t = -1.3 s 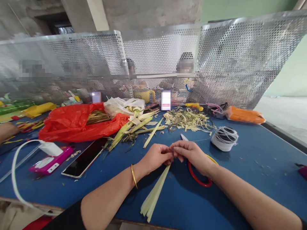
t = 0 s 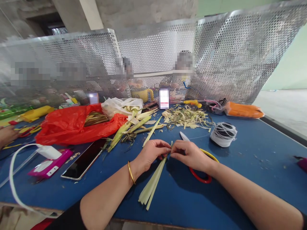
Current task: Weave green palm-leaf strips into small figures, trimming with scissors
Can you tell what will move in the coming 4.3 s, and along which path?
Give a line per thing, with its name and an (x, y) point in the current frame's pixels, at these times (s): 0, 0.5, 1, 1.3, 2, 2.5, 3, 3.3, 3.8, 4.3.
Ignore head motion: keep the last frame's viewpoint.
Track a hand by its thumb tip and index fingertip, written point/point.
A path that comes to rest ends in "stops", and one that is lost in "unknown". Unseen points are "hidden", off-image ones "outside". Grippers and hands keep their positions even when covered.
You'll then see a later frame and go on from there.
left hand: (172, 150)/(170, 148) (171, 151)/(170, 149) (171, 150)/(169, 147) (169, 150)/(171, 149) (170, 147)/(171, 149) (167, 145)/(169, 147) (165, 144)/(163, 149) (168, 142)/(164, 146) (169, 144)/(167, 148) (170, 144)/(168, 148)
right hand: (172, 152)/(173, 155) (174, 152)/(168, 147) (175, 153)/(169, 147) (174, 153)/(168, 147) (172, 150)/(169, 151) (175, 144)/(174, 147) (173, 144)/(175, 148) (172, 144)/(174, 149) (171, 146)/(174, 153) (167, 150)/(173, 156)

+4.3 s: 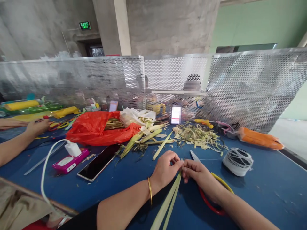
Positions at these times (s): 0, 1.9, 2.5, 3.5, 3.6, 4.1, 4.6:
bunch of pale green palm-leaf strips: (170, 198) (170, 139) (177, 136) (184, 137) (184, 137) (177, 156) (183, 181)
scissors with red and yellow handles: (210, 186) (206, 161) (212, 165) (216, 163) (215, 162) (201, 169) (202, 178)
left hand: (182, 161)/(179, 165) (179, 139)/(172, 145) (182, 136)/(179, 143) (189, 141)/(185, 146) (190, 140)/(187, 144) (186, 141)/(190, 143) (185, 149)/(190, 153)
right hand: (179, 167)/(184, 174) (206, 168)/(197, 157) (218, 148)/(203, 158) (213, 147)/(204, 157) (210, 148)/(205, 160) (202, 171)/(203, 169) (185, 170)/(176, 167)

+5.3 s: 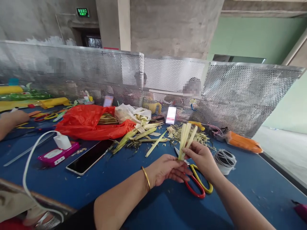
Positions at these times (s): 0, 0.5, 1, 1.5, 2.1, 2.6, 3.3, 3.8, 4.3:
bunch of pale green palm-leaf strips: (185, 142) (171, 155) (177, 150) (177, 155) (174, 154) (168, 150) (168, 150) (168, 151) (178, 176)
left hand: (187, 161)/(189, 168) (173, 147)/(178, 153) (178, 151)/(181, 157) (184, 154)/(185, 161) (181, 152)/(184, 155) (170, 143)/(174, 144) (172, 148)/(175, 146) (173, 148)/(176, 147) (189, 172)/(189, 174)
right hand: (181, 148)/(182, 150) (173, 171)/(168, 172) (199, 145)/(189, 148) (185, 148)/(184, 147) (187, 153)/(188, 157) (185, 151)/(188, 154) (188, 148)/(191, 149) (193, 145)/(197, 142) (175, 161)/(175, 164)

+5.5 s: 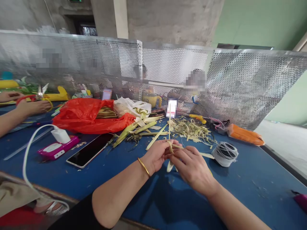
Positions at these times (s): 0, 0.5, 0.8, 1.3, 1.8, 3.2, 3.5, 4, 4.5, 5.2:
bunch of pale green palm-leaf strips: (171, 148) (177, 151) (175, 153) (176, 153) (172, 150) (181, 156) (183, 152) (185, 150) (185, 152) (181, 147)
left hand: (175, 142)/(178, 143) (182, 146)/(181, 149) (182, 145)/(180, 150) (182, 146)/(182, 149) (177, 144)/(177, 148) (185, 158)/(185, 164) (185, 148)/(183, 153) (190, 157)/(189, 152) (193, 160)/(190, 153) (184, 146)/(180, 149)
right hand: (175, 160)/(170, 162) (178, 155)/(174, 156) (176, 156)/(173, 160) (180, 151)/(179, 156) (181, 149)/(178, 154) (185, 149)/(180, 150) (184, 145)/(185, 152) (186, 144)/(187, 153) (185, 143)/(191, 155) (192, 152)/(184, 153)

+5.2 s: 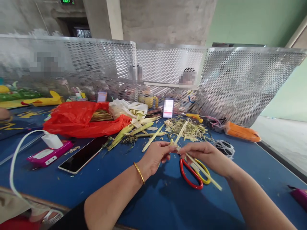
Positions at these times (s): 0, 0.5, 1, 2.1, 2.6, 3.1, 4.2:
bunch of pale green palm-leaf strips: (177, 147) (178, 148) (179, 149) (179, 150) (179, 150) (179, 157) (187, 167)
left hand: (179, 146)/(176, 149) (181, 149)/(178, 152) (181, 151)/(179, 154) (184, 154)/(180, 156) (180, 154)/(179, 159) (179, 161)/(180, 168) (190, 169)/(184, 174)
right hand: (187, 152)/(179, 153) (195, 135)/(190, 146) (183, 152)/(189, 162) (183, 153)/(186, 159) (184, 152)/(186, 158) (176, 153)/(176, 156) (189, 136)/(191, 141)

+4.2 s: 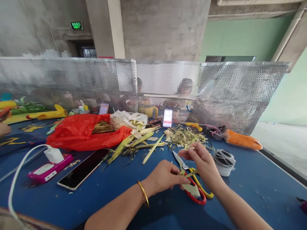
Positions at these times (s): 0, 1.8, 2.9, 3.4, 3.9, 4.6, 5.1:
bunch of pale green palm-leaf strips: (187, 179) (176, 146) (175, 145) (183, 155) (180, 165) (180, 163) (174, 157)
left hand: (190, 180)/(185, 187) (184, 144)/(182, 148) (177, 139)/(179, 146) (185, 151)/(185, 160) (190, 165)/(187, 176) (181, 152)/(182, 167) (180, 153)/(178, 158)
right hand: (187, 146)/(190, 151) (182, 154)/(175, 156) (183, 145)/(187, 154) (183, 143)/(187, 153) (177, 155)/(180, 162) (180, 153)/(178, 159) (177, 162)/(176, 167)

